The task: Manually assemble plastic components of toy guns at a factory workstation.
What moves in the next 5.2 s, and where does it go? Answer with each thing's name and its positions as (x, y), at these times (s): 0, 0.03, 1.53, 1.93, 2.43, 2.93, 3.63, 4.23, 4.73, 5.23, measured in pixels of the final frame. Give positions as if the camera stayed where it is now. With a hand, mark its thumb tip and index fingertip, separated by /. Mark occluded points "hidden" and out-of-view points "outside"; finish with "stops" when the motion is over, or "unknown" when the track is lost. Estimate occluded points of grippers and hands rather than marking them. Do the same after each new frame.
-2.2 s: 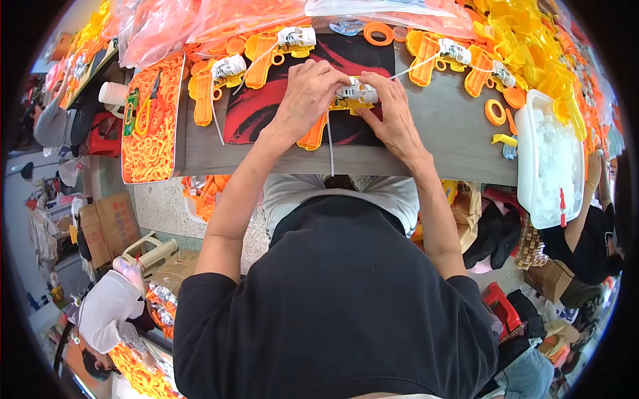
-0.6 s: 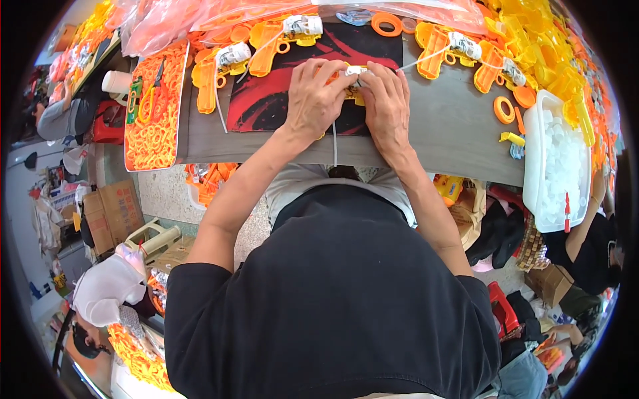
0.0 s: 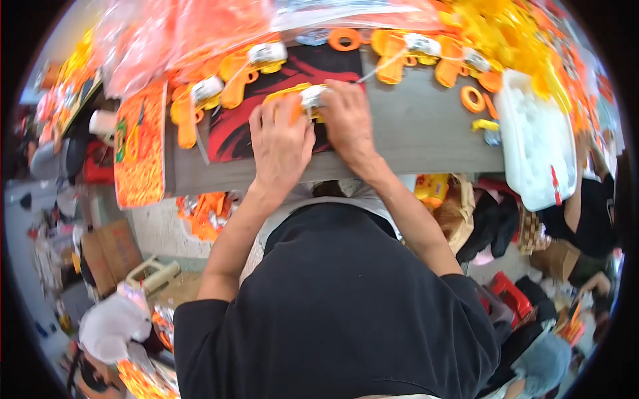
yellow and orange toy gun assembly: (296, 104) (290, 104) (304, 80) stops
yellow and orange toy gun assembly: (401, 51) (401, 51) (398, 61) (400, 60) (406, 60) (413, 62) stops
handful of orange trigger rings: hidden hidden hidden hidden (133, 114) (263, 49) (369, 55) stops
orange trigger ring: hidden hidden hidden hidden hidden hidden (353, 81) (332, 116) (331, 117) (306, 96)
left hand: (308, 130)/(301, 127) (311, 134)/(306, 130) (165, 132)/(157, 117) (167, 117)/(166, 90) (136, 99)/(131, 95) (265, 55)/(272, 51) (360, 18)/(356, 16) (308, 98)/(298, 92) (298, 77)/(293, 66) (302, 82)/(294, 74)
right hand: (323, 110)/(323, 95) (320, 111)/(319, 96) (401, 64)/(401, 43) (402, 63)/(403, 43) (407, 63)/(407, 44) (419, 71)/(406, 52) (364, 77)/(362, 70) (338, 115)/(338, 110) (339, 126)/(334, 113) (311, 99)/(310, 87)

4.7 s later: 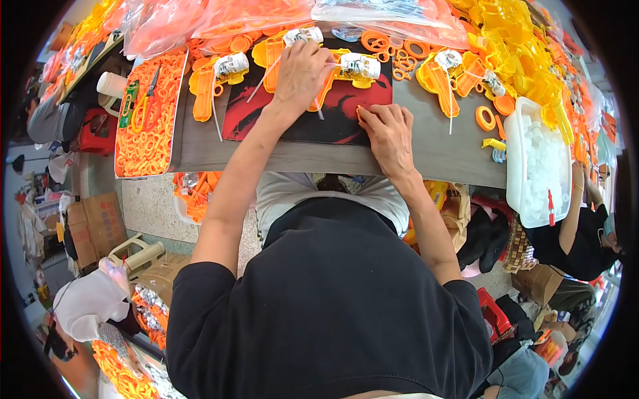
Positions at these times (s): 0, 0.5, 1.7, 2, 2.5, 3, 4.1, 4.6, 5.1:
yellow and orange toy gun assembly: (335, 70) (340, 72) (365, 58) (362, 31) (354, 39) stops
orange trigger ring: (360, 113) (341, 88) (363, 75) (362, 46) stops
yellow toy gun shell half: hidden hidden hidden hidden hidden hidden (520, 10) (524, 36) (509, 25)
left hand: (330, 69)/(328, 57) (334, 74)/(328, 65) (361, 82)/(361, 48) (361, 52)/(359, 22) (372, 86)/(379, 72) (370, 93)/(380, 78) (364, 92)/(378, 77) (363, 90)/(375, 75) (382, 79)/(389, 68)
right hand: (363, 124)/(361, 110) (341, 92)/(343, 81) (401, 61)/(394, 52) (400, 56)/(398, 52) outside outside (515, 16)/(518, 6) (524, 49)/(526, 37) (509, 32)/(513, 21)

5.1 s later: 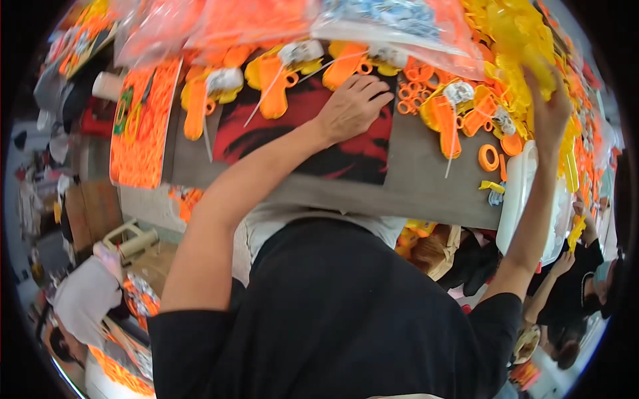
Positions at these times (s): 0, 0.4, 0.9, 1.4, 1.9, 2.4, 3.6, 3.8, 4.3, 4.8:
yellow toy gun shell half: (529, 62) (319, 135) (308, 108) (307, 109) (308, 111) (308, 111) (333, 113) (340, 112) (328, 115) (335, 109)
white motor pump with tube: hidden hidden (183, 191) (180, 191) (151, 217) (291, 247) (333, 190) stops
orange battery grip piece: hidden hidden hidden hidden (167, 245) (264, 224) (427, 170) (427, 170) (427, 170) (406, 153)
left hand: (379, 108)/(388, 97) (242, 174)/(236, 169) (193, 226)/(186, 225) (191, 187)/(177, 189) (149, 228)/(146, 201) (256, 271)/(273, 258) (322, 117)/(320, 100) (329, 118)/(325, 101) (319, 117)/(309, 94) (333, 118)/(327, 119)
right hand: (528, 71)/(534, 58) (315, 167)/(307, 148) (324, 136)/(331, 109) (327, 138)/(334, 115) (264, 180)/(254, 171) (298, 173)/(268, 175) (348, 132)/(358, 127) (350, 131)/(360, 126) (339, 126)/(352, 126) (417, 169)/(429, 155)

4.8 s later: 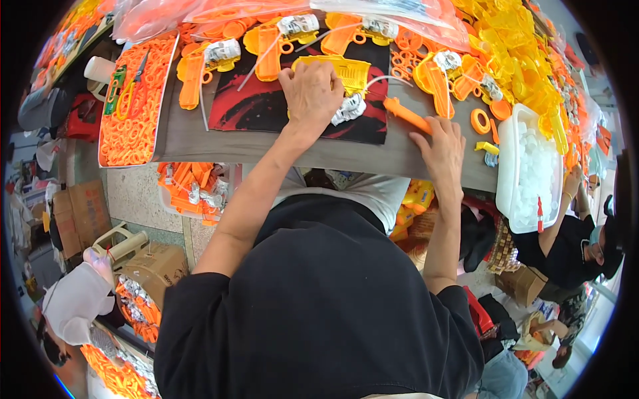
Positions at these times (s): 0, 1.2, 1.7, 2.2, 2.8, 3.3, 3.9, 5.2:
yellow toy gun shell half: (339, 74) (348, 72) (348, 72) (344, 74) (341, 75) (345, 72) (349, 75) (357, 96)
white motor pump with tube: (348, 108) (348, 108) (356, 107) (372, 95) (369, 104) (369, 104) (369, 104) (373, 84)
orange battery grip piece: (408, 116) hidden (326, 89) (324, 86) (334, 82) (331, 78) (340, 77) hidden
left hand: (337, 82)/(331, 83) (321, 75)/(319, 62) (327, 110)/(332, 83) (327, 106)/(332, 87) (334, 99)/(339, 84) (334, 92)/(336, 79) (339, 96)/(341, 85) (357, 87)/(372, 60)
right hand: (419, 132)/(430, 119) (365, 119)/(349, 105) (371, 115)/(385, 104) (375, 78)/(392, 76) (356, 75)/(353, 67) (367, 83)/(359, 72) (369, 82)/(367, 69) (386, 58)/(385, 92)

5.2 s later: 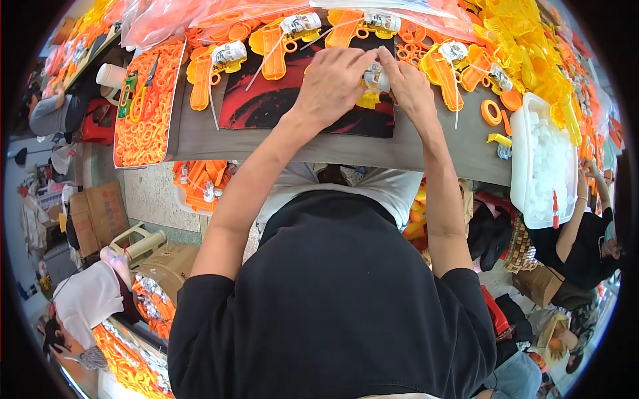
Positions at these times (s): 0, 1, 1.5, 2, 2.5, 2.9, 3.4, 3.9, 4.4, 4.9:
yellow toy gun shell half: (359, 90) (357, 85) (361, 79) (363, 80) (359, 80) (365, 69) (360, 70) stops
white motor pump with tube: (375, 77) (358, 63) (361, 62) (361, 62) (350, 56) (353, 50) (370, 56) stops
orange battery grip piece: hidden hidden hidden hidden (316, 111) (325, 92) (321, 90) (319, 94) (318, 91) (304, 97)
left hand: (359, 81)/(371, 53) (354, 80)/(352, 53) (358, 78)/(353, 53) (355, 80)/(354, 52) (349, 73)/(344, 49) (350, 66)/(355, 42) (356, 68)/(372, 47) (353, 62)/(372, 45) (357, 65)/(373, 46) (348, 66)/(367, 45)
right hand: (385, 50)/(389, 85) (370, 124)/(373, 121) (359, 84)/(363, 82) (353, 89)/(356, 81) (360, 99)/(384, 55) (359, 91)/(387, 48) (359, 84)/(387, 44) (358, 84)/(384, 44) (359, 81)/(385, 46) (347, 77)/(382, 43)

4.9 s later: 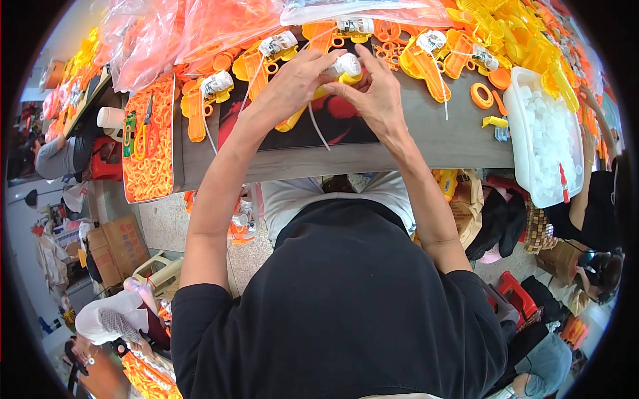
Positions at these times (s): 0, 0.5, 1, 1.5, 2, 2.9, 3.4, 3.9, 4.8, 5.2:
yellow toy gun shell half: (335, 82) (325, 91) (313, 90) (313, 90) (318, 94) (337, 89) (332, 88) (337, 89) (321, 96) (313, 96)
white motor pump with tube: (345, 66) (335, 82) (332, 83) (333, 82) (335, 83) (346, 72) (344, 74) (350, 75) (336, 84) (329, 88)
orange battery grip piece: (292, 116) (293, 104) (294, 94) (309, 120) (307, 123) (325, 110) (324, 112) (329, 114) (308, 126) (292, 125)
orange trigger ring: hidden (386, 61) (351, 115) (322, 111) (325, 107) hidden hidden hidden (322, 109) (309, 112)
left hand: (327, 79)/(341, 54) (330, 90)/(326, 71) (308, 108)/(300, 97) (310, 98)/(302, 88) (318, 94)/(301, 85) (345, 82)/(331, 73) (341, 86)/(328, 78) (351, 85)/(336, 76) (321, 97)/(306, 92) (311, 96)/(299, 85)
right hand: (329, 89)/(357, 49) (379, 68)/(387, 66) (349, 126)/(352, 116) (325, 120)/(321, 106) (336, 122)/(318, 107) (344, 108)/(328, 95) (343, 105)/(334, 94) (348, 110)/(335, 100) (334, 128)/(317, 114) (349, 98)/(343, 76)

